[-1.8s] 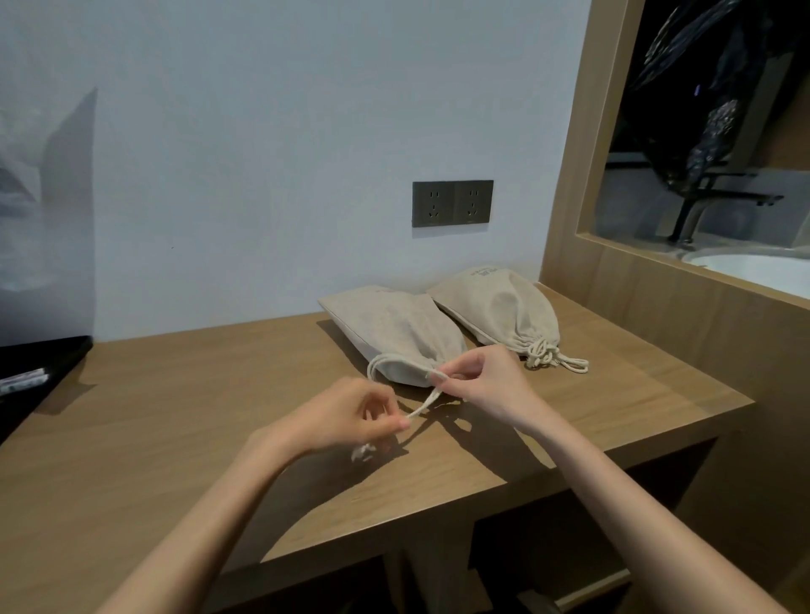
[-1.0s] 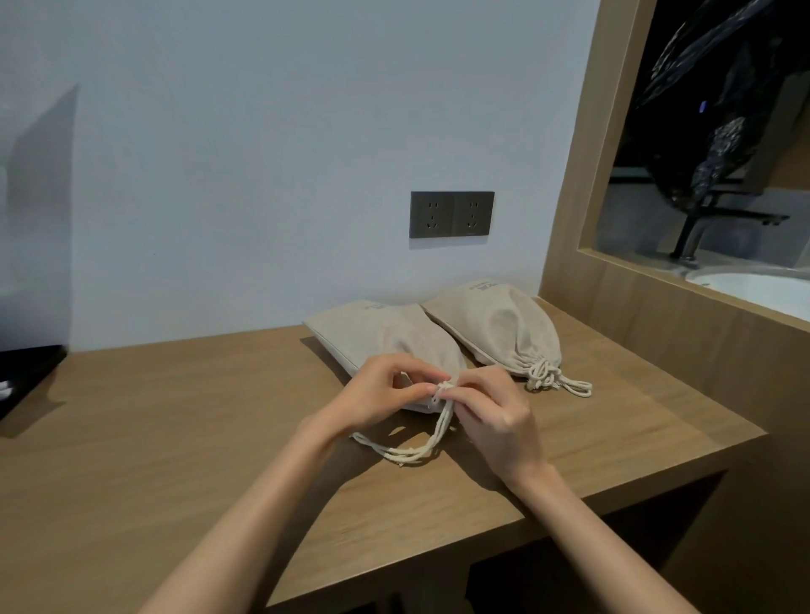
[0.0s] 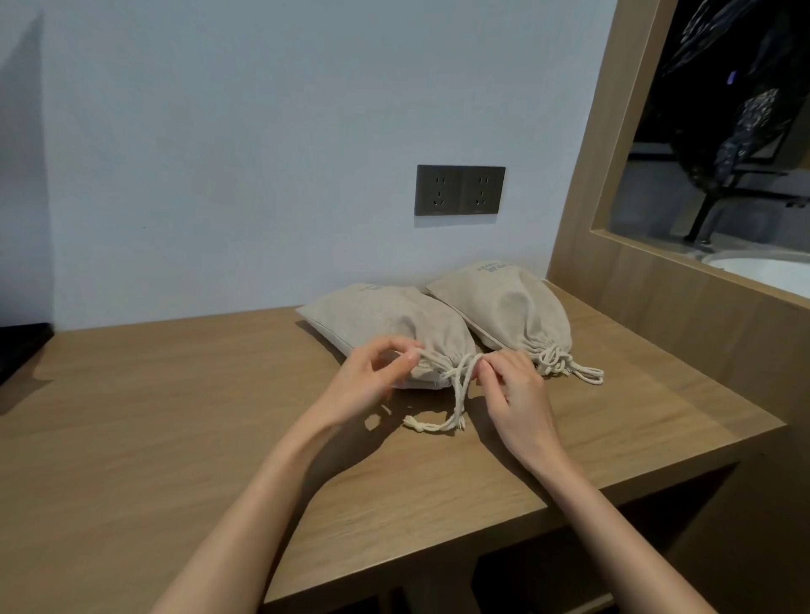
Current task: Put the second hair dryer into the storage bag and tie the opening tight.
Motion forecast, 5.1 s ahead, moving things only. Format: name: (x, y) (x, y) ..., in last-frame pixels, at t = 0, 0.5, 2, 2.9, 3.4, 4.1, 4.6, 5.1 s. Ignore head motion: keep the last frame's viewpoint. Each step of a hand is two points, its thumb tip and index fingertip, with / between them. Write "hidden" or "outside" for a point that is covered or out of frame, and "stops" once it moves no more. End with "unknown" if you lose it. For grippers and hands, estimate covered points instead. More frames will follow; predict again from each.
left hand: (415, 352)/(423, 355) (433, 365)/(432, 377) (376, 333)/(384, 353) (446, 406)/(437, 433) (423, 352)/(439, 331) (433, 361)/(458, 347) (418, 362)/(420, 361) (432, 369)/(428, 393)
right hand: (481, 361)/(468, 377) (483, 364)/(478, 387) (406, 391)/(402, 359) (451, 375)/(448, 364) (453, 370)/(453, 365) (449, 371)/(451, 361) (458, 379)/(463, 371) (471, 383)/(467, 387)

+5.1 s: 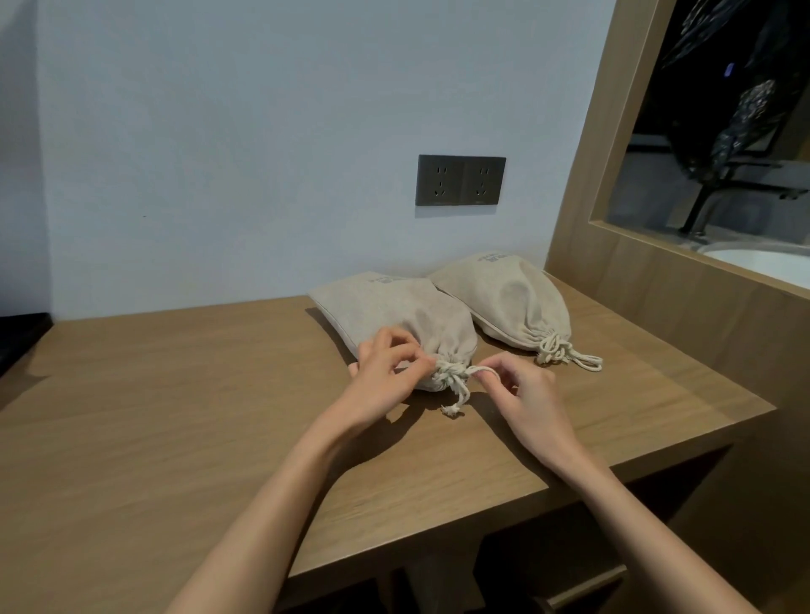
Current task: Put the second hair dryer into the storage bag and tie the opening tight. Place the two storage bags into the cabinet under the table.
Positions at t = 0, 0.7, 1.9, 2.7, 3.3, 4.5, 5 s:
beige drawstring storage bag: (400, 322) (404, 326) (396, 321) (441, 330) (704, 533) outside (518, 586)
left hand: (437, 356)/(433, 379) (418, 383)/(393, 396) (385, 295)/(349, 275) (428, 302)/(376, 254) (642, 458)/(555, 357) (563, 595)/(513, 547) (510, 577)/(468, 545)
right hand: (476, 370)/(472, 373) (475, 382)/(478, 396) (418, 293)/(424, 288) (453, 319)/(477, 280) (684, 477)/(710, 400) (575, 611)/(585, 564) (515, 573)/(532, 537)

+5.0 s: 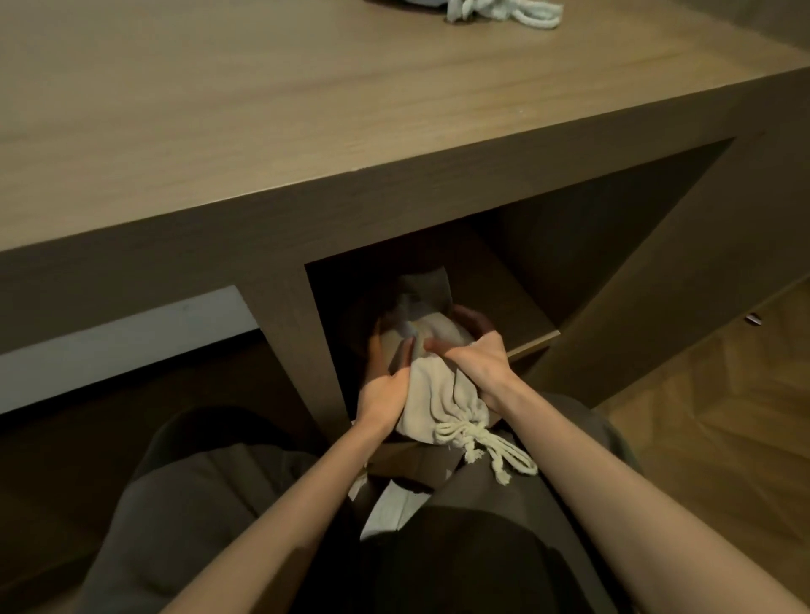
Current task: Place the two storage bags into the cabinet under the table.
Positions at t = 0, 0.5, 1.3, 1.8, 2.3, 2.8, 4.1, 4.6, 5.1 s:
beige drawstring storage bag: (427, 357) (402, 335) (382, 316) (377, 314) (377, 306) (384, 327) stops
beige drawstring storage bag: (437, 4) (437, 4) (437, 4) (437, 4) (437, 4) (437, 4) outside (449, 27) (440, 40)
left hand: (419, 350)/(376, 327) (412, 350)/(392, 319) (399, 366)/(383, 313) (400, 342)/(377, 325) (410, 348)/(406, 329) (498, 274)/(522, 212) outside outside outside
right hand: (424, 345)/(450, 310) (409, 325)/(431, 314) (421, 333)/(408, 326) (433, 302)/(405, 301) (465, 331)/(453, 305) (610, 214)/(586, 172) outside/(430, 7) outside outside

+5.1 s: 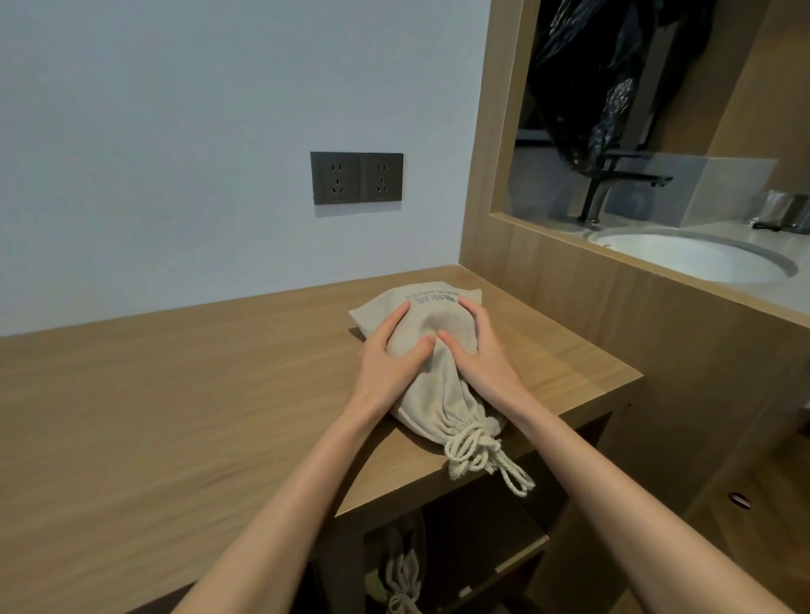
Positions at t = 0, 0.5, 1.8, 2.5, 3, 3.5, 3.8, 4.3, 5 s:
beige drawstring storage bag: (396, 557) (396, 557) (396, 557) (396, 557) (396, 557) (396, 557) (396, 557) (396, 557) (397, 526)
beige drawstring storage bag: (430, 357) (450, 385) outside (489, 541) (479, 521) (470, 503) (474, 499) (472, 482) (467, 477)
left hand: (432, 336)/(412, 299) (462, 378)/(427, 317) outside/(568, 554) (494, 529)/(464, 499) unknown
right hand: (437, 328)/(453, 296) (457, 361)/(485, 318) (615, 601)/(636, 561) (507, 517)/(515, 493) unknown

